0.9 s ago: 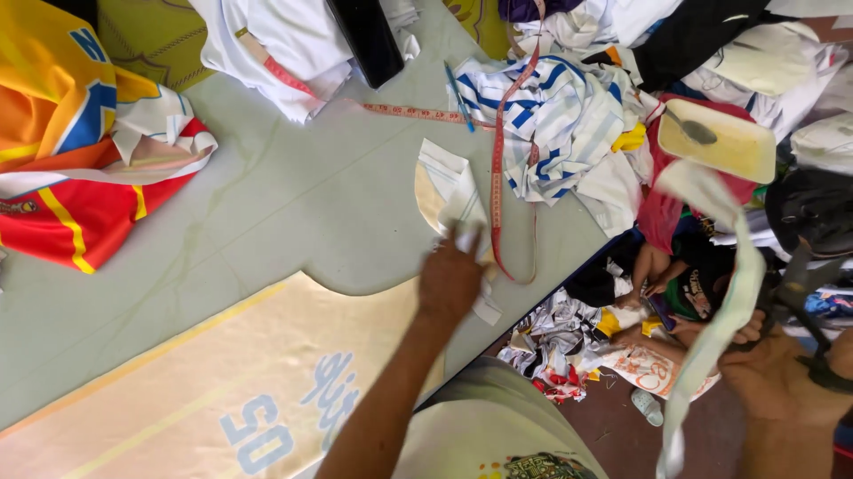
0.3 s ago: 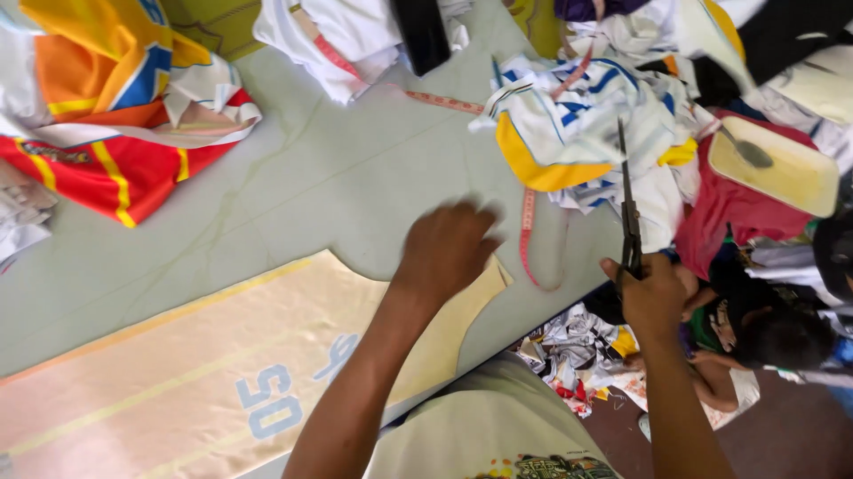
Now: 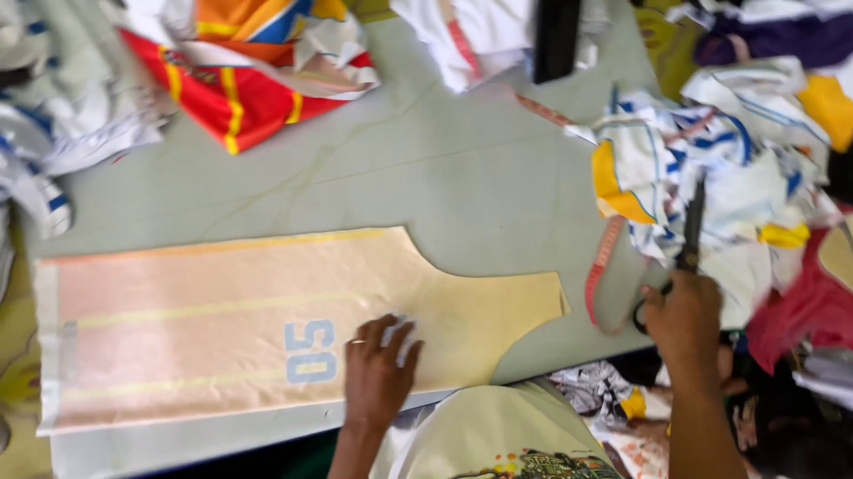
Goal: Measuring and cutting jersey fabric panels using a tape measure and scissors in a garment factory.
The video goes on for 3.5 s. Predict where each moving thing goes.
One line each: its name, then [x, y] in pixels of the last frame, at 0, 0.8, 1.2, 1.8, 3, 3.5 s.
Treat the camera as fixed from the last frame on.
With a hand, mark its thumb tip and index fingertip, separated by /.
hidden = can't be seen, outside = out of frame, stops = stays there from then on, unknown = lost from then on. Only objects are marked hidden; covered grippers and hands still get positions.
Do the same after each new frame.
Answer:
black scissors: [688, 253] [683, 267] [680, 274] stops
folded peach jersey panel with small 05: [287, 326] [385, 258] [366, 249] [617, 118] [606, 149] [606, 149]
red and orange jersey panel with large 05: [253, 60] [253, 60] [253, 60] [281, 68] [308, 237] [322, 305]
left hand: [418, 341]/[414, 323] [328, 293]/[304, 271] [330, 194]/[308, 169] [362, 189]/[367, 189] [82, 381]/[88, 370] [111, 382]/[108, 371]
right hand: [649, 290]/[671, 275] [597, 256]/[580, 217] [480, 217]/[478, 193] [664, 236]/[679, 219] [391, 402]/[387, 386] [545, 247]/[567, 246]

